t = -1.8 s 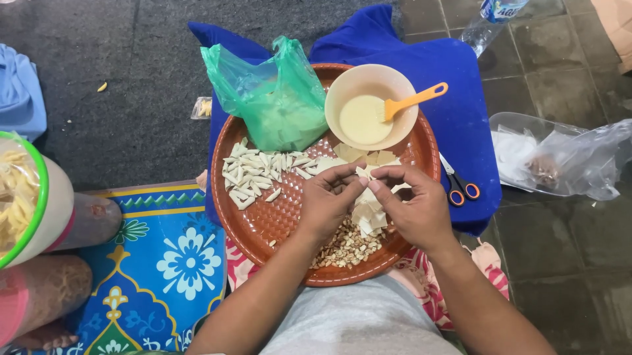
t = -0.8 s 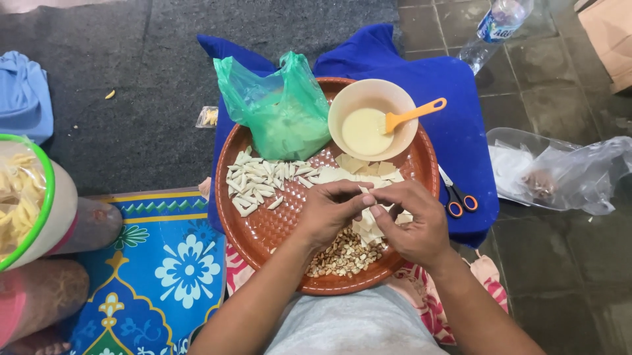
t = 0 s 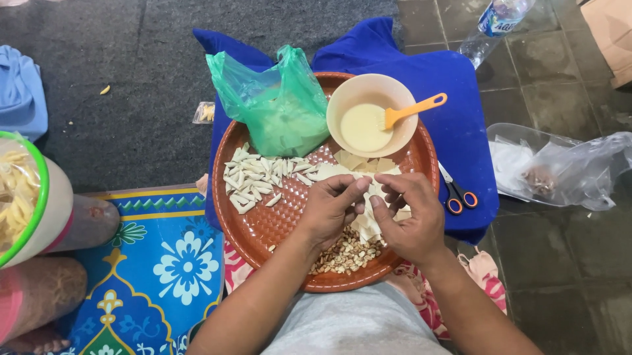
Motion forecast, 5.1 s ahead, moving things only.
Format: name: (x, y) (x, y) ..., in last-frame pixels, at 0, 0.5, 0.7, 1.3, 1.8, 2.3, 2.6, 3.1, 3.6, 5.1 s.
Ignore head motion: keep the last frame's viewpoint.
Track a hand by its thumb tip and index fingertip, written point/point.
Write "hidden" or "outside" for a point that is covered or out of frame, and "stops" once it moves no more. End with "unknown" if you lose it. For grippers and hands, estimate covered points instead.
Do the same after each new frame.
small white pastry wrapper: (366, 179) (366, 179) (366, 178) (367, 186) (374, 190) (368, 191) (368, 189) (367, 187) (368, 186) (266, 204)
left hand: (365, 177)/(361, 190) (362, 184)/(365, 182) (361, 184)/(364, 183) (371, 190)/(366, 180) (361, 198)/(375, 192) (361, 198)/(356, 180) (366, 195)/(360, 185) (368, 193)/(362, 186) (367, 197)/(363, 188) (269, 204)/(264, 198)
right hand: (374, 193)/(379, 174) (372, 194)/(380, 177) (375, 193)/(383, 176) (375, 199)/(380, 183) (381, 201)/(376, 187) (374, 201)/(376, 188) (375, 197)/(376, 187) (374, 197)/(373, 188) (377, 197)/(378, 186) (436, 181)/(433, 180)

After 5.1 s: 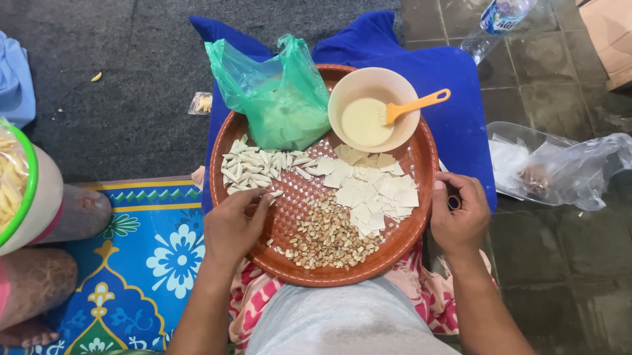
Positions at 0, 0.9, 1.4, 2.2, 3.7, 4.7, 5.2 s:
small white pastry wrapper: hidden hidden hidden (392, 190) (360, 188) (354, 184) (343, 166)
left hand: (270, 200)/(266, 194) (226, 186)/(223, 189) (300, 200)/(292, 213) (313, 216)/(312, 214) (345, 195)/(348, 189) (349, 187)/(356, 171) (335, 169)/(340, 155)
right hand: (439, 181)/(436, 180) (482, 174)/(468, 174) (397, 167)/(399, 161) (391, 200)/(387, 182) (369, 198)/(367, 176) (399, 160)/(397, 156) (424, 108)/(438, 102)

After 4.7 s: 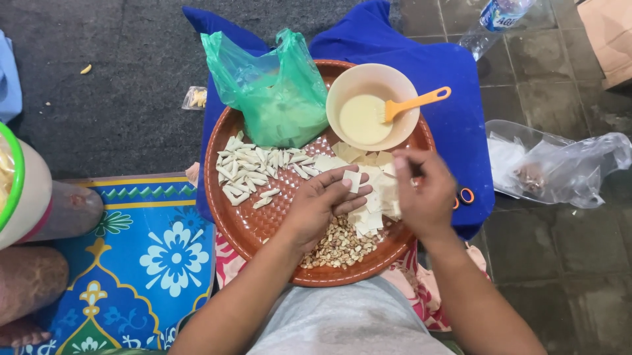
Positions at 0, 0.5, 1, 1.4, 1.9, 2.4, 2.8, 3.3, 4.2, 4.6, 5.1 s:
orange pastry brush: (412, 104) (412, 107) (403, 110) (411, 112) (410, 119) (420, 119) (423, 117) (437, 113) (440, 114) (447, 110) (446, 108)
small white pastry wrapper: (352, 180) (341, 162) (329, 143) (294, 112) (296, 109) (333, 116) (341, 116) (348, 76) stops
left hand: (346, 184)/(353, 168) (332, 165)/(337, 151) (323, 148)/(325, 132) (287, 117)/(288, 103) (288, 115)/(293, 99) (319, 117)/(326, 106) (329, 119)/(328, 107) (346, 84)/(344, 66) (356, 87)/(350, 69) (356, 88)/(349, 69) (356, 88)/(344, 63)
right hand: (398, 157)/(395, 153) (423, 104)/(437, 99) (408, 104)/(404, 102) (419, 115)/(413, 103) (419, 122)/(410, 111) (435, 129)/(425, 114) (445, 125)/(427, 117) (470, 105)/(451, 107) (479, 103)/(457, 107) (491, 103)/(467, 105) (486, 99)/(465, 101)

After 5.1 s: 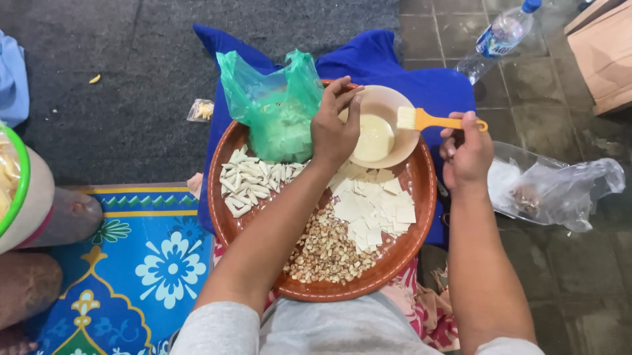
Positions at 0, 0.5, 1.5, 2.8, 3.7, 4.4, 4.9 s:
orange pastry brush: (439, 121) (435, 126) (450, 122) (424, 145) (406, 155) (413, 156) (410, 162)
small white pastry wrapper: (354, 89) (355, 89) (356, 90) (357, 156) (352, 166) (352, 169) (348, 174)
left hand: (357, 100)/(347, 77) (359, 101)/(348, 79) (359, 100)/(348, 80) (344, 155)/(336, 142) (344, 163)/(334, 148) (337, 167)/(327, 150) (334, 173)/(323, 154)
right hand: (476, 114)/(457, 115) (465, 117)/(449, 120) (487, 116)/(466, 118) (466, 128)/(441, 135) (435, 137)/(415, 148) (440, 137)/(421, 150) (435, 143)/(414, 156)

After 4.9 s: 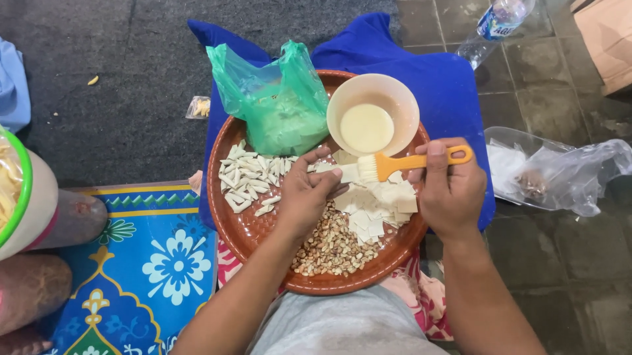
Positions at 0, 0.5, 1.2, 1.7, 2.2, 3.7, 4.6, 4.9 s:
orange pastry brush: (413, 162) (401, 166) (405, 165) (414, 158) (412, 123) stops
small white pastry wrapper: (349, 173) (339, 170) (348, 176) (350, 173) (338, 175) (302, 184) (331, 205) (333, 206)
left hand: (334, 173)/(323, 152) (331, 172)/(330, 151) (339, 177)/(323, 151) (337, 176)/(320, 153) (326, 180)/(315, 163) (292, 191)/(279, 177) (323, 210)/(311, 195) (325, 215)/(312, 195)
right hand: (439, 143)/(417, 155) (430, 143)/(408, 158) (434, 145)/(412, 158) (442, 140)/(420, 153) (430, 116)/(427, 115) (325, 219)/(326, 213) (338, 210)/(336, 207) (341, 210)/(340, 209)

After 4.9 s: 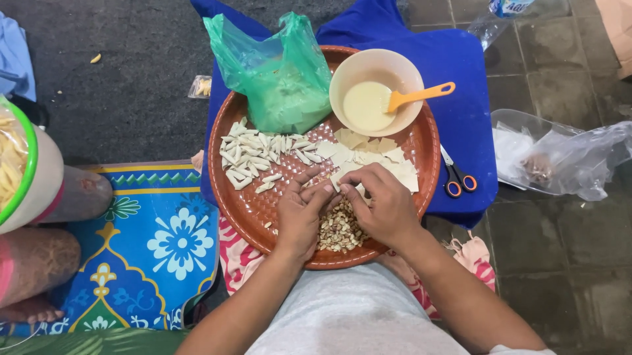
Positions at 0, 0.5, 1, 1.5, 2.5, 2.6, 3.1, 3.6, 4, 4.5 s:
small white pastry wrapper: (337, 180) (337, 181) (339, 181) (340, 182) (341, 187) (341, 187) (341, 188) (340, 189) (341, 190) (345, 194)
left hand: (328, 189)/(316, 170) (336, 193)/(318, 171) (338, 193)/(321, 174) (341, 194)/(323, 176) (342, 196)/(321, 176) (343, 196)/(322, 177) (345, 196)/(323, 179) (340, 197)/(320, 178) (344, 197)/(321, 180) (352, 204)/(326, 187)
right hand: (344, 184)/(343, 182) (345, 187)/(342, 185) (352, 190)/(345, 186) (355, 191)/(343, 187) (351, 194)/(348, 187) (352, 194)/(347, 186) (356, 193)/(348, 186) (353, 196)/(349, 189) (353, 196)/(349, 189) (360, 199)/(351, 191)

